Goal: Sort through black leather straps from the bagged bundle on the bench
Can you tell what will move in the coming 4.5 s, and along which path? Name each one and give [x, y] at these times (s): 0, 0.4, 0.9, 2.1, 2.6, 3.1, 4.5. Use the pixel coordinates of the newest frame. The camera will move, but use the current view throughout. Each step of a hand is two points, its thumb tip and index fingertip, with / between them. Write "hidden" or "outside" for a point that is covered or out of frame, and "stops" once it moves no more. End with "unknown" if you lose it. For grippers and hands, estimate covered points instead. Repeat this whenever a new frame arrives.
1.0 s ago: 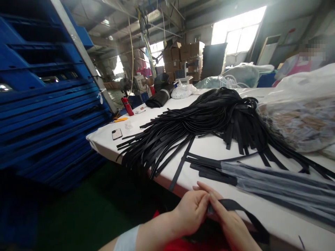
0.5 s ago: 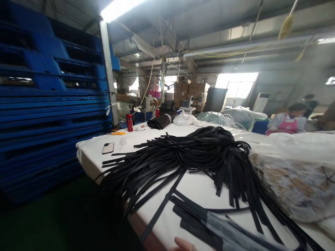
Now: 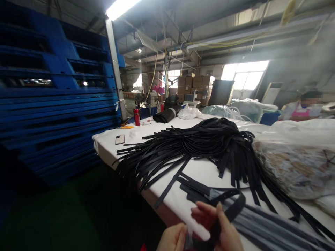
black leather strap: [236, 206] [243, 229] [249, 221] [216, 187] [214, 193] [212, 193] [209, 198]
clear plastic sleeve: [201, 245] outside [206, 230] outside outside outside [195, 213]
right hand: [223, 200]/[203, 204] [220, 216]/[204, 215] [219, 204]/[201, 203] unknown

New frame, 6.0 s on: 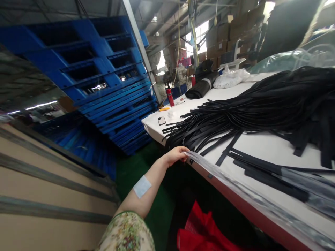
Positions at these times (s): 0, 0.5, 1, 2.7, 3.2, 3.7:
black leather strap: [251, 206] outside hidden outside stops
clear plastic sleeve: [251, 199] outside hidden hidden hidden hidden

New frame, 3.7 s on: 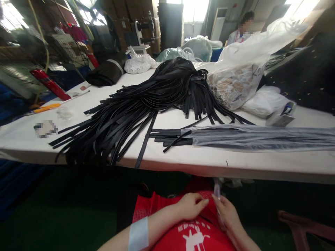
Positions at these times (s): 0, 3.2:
clear plastic sleeve: [218, 199] [193, 171]
right hand: [211, 196]/[212, 203] [237, 153]/[231, 151]

